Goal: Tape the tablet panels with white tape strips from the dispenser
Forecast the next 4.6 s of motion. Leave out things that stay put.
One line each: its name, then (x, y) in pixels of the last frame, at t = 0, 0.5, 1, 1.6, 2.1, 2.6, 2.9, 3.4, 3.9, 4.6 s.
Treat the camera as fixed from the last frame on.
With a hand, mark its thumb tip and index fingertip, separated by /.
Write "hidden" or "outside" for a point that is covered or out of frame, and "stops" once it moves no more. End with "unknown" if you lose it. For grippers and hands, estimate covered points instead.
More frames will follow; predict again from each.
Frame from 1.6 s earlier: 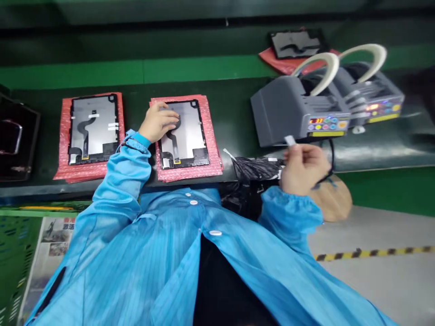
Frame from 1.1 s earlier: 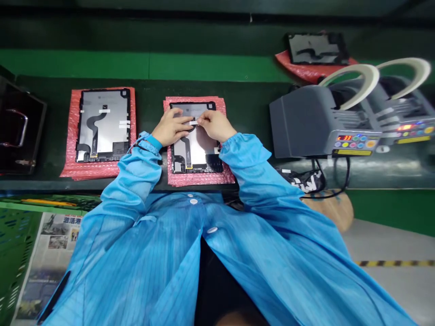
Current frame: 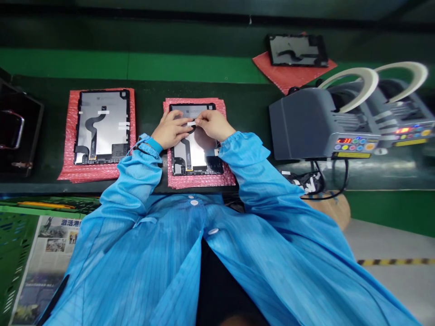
white tape strip: hidden hidden hidden (337, 156) (363, 161) (303, 135) (269, 122) (240, 118) (231, 119) (228, 125)
white tape strip: hidden hidden hidden hidden (336, 157) (272, 152) (237, 142) (221, 136) (216, 139) (215, 140)
left hand: (188, 135)/(192, 131) (188, 134)/(193, 129) (187, 133)/(191, 128) (218, 140)/(225, 127) (224, 131)/(228, 122) (268, 152)/(257, 144) (235, 140)/(223, 143) (216, 135)/(210, 139) (214, 137)/(207, 139) (211, 126)/(205, 126)
right hand: (196, 121)/(195, 126) (195, 121)/(195, 126) (200, 117)/(210, 118) (349, 155)/(336, 166) (355, 154)/(351, 163) (271, 157)/(299, 144) (245, 145)/(262, 128) (221, 133)/(240, 125) (216, 135)/(232, 125) (220, 134)/(230, 130)

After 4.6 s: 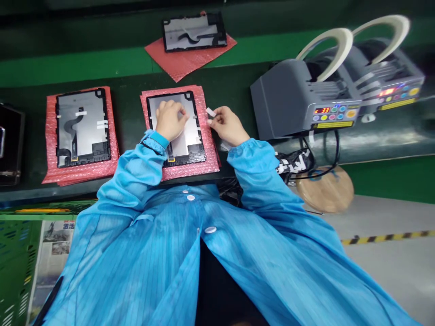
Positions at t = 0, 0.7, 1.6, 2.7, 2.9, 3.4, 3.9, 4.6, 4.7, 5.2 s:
tablet panel on pink bubble wrap: (176, 129) (176, 129) (176, 129) (81, 118) (80, 136) (78, 133) stops
tablet panel on pink bubble wrap: (194, 32) (194, 32) (194, 32) (194, 32) (194, 32) (172, 72) (158, 98) (195, 126) (184, 130) (181, 134)
white tape strip: hidden hidden hidden (71, 96) (75, 121) hidden hidden (73, 117) stops
white tape strip: (210, 112) (196, 122) (194, 121) (107, 107) (97, 126) (98, 125) stops
white tape strip: (196, 129) (196, 129) (196, 129) (113, 113) (100, 131) (100, 129) stops
left hand: (190, 115)/(185, 116) (193, 118)/(189, 124) (193, 122)/(188, 122) (53, 124)/(36, 125) (56, 131)/(47, 137) (115, 129)/(109, 117) (163, 103)/(159, 98) (161, 139)/(156, 129) (155, 139)/(154, 128) (156, 131)/(155, 126)
right hand: (200, 121)/(210, 117) (195, 120)/(203, 122) (196, 125)/(206, 116) (102, 97)/(105, 66) (99, 103)/(100, 91) unknown

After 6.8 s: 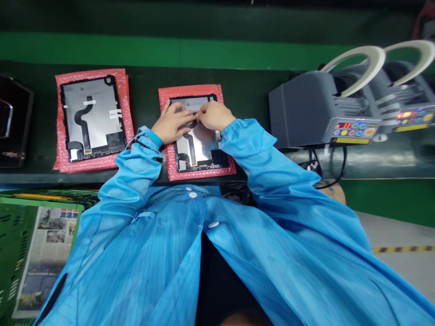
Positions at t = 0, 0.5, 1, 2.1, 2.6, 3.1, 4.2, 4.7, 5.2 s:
white tape strip: hidden hidden (325, 147) (381, 150) (268, 115) (240, 112) (225, 123) (218, 126) (215, 127)
white tape strip: hidden hidden hidden (335, 148) (237, 134) (223, 132) (219, 133) stops
left hand: (191, 128)/(197, 120) (189, 130)/(196, 122) (192, 105)/(190, 100) (243, 134)/(239, 129) (233, 130)/(223, 136) (216, 129)/(212, 133) (222, 117)/(216, 119) (214, 122)/(210, 127) (215, 124)/(208, 128)
right hand: (196, 116)/(198, 120) (193, 116)/(205, 115) (331, 153)/(307, 163) (334, 146)/(360, 150) (245, 137)/(261, 120) (223, 131)/(242, 119) (228, 125)/(231, 128) (221, 124)/(226, 128) (218, 127)/(222, 128)

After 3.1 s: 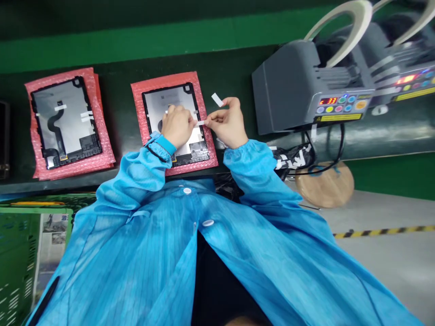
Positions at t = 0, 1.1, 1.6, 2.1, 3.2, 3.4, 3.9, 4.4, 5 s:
tablet panel on pink bubble wrap: (175, 127) (175, 127) (175, 127) (175, 127) (164, 122) (95, 108) (62, 121) stops
white tape strip: hidden hidden hidden hidden (158, 103) (85, 86) (58, 104) stops
white tape strip: (217, 100) (202, 114) (197, 117) (196, 119) (139, 98) (124, 92) (83, 113) stops
white tape strip: (200, 123) (196, 125) (196, 125) (196, 125) (137, 104) (124, 99) (84, 119) stops
white tape strip: hidden hidden hidden hidden hidden hidden (288, 143) (324, 124) (366, 126)
left hand: (194, 121)/(190, 125) (196, 108)/(192, 111) (191, 114)/(189, 120) (193, 116)/(188, 120) (130, 128)/(134, 129) (55, 117)/(58, 120) (36, 129)/(18, 123) (181, 126)/(182, 123) (189, 126)/(190, 126)
right hand: (201, 122)/(219, 108) (200, 115)/(207, 118) (196, 116)/(203, 118) (198, 119)/(201, 119) (171, 97)/(179, 98) (107, 81)/(118, 88) (145, 128)/(156, 128) (322, 120)/(312, 132) (337, 120)/(337, 128)

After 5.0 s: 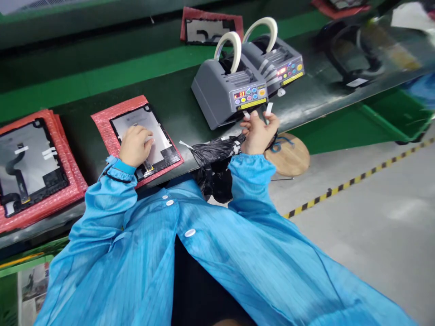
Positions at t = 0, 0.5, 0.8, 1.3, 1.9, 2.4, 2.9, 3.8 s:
white tape strip: (269, 109) (241, 105) (186, 106) (171, 108) (169, 116) (160, 119) (169, 119) (158, 130)
white tape strip: (247, 115) (215, 125) (175, 131) (166, 133) (165, 136) stops
left hand: (151, 139)/(154, 139) (185, 134)/(183, 133) (174, 131)/(168, 138) (165, 132)/(160, 139) (162, 136)/(159, 141) (163, 137)/(161, 143) (150, 133)/(150, 132) (156, 131)/(156, 135)
right hand: (254, 109)/(259, 114) (216, 125)/(234, 115) (174, 129)/(191, 114) (165, 130)/(176, 117) (167, 134)/(172, 121) (126, 138)/(132, 120) (170, 133)/(174, 121) (164, 130)/(166, 130)

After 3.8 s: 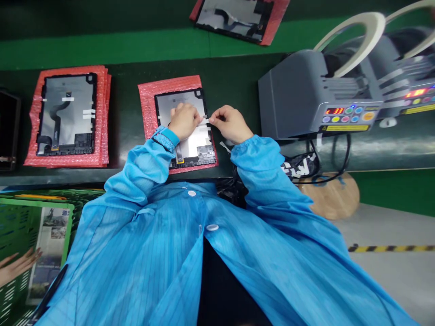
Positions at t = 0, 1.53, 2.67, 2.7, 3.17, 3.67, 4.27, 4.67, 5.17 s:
tablet panel on pink bubble wrap: (184, 129) (178, 129) (58, 115) (59, 120) stops
tablet panel on pink bubble wrap: (235, 16) (235, 16) (235, 16) (235, 16) (151, 9) outside (161, 132) (163, 131) (172, 120)
white tape strip: (205, 120) (195, 122) (74, 105) (75, 111) (86, 112) stops
white tape strip: (205, 129) (196, 127) (76, 111) (77, 116) (85, 117) stops
left hand: (199, 120)/(197, 124) (148, 136)/(149, 138) (28, 120)/(27, 120) (30, 123)/(29, 122) (20, 115)/(10, 116) (149, 92)/(145, 97) (152, 133)/(150, 131) (146, 128)/(147, 133) (143, 128)/(147, 127)
right hand: (207, 121)/(210, 122) (193, 120)/(204, 121) (71, 101)/(80, 102) (71, 101)/(80, 102) (185, 23)/(189, 25) (167, 23)/(171, 18) (208, 122)/(211, 133) (193, 132)/(194, 135) (197, 123)/(196, 130)

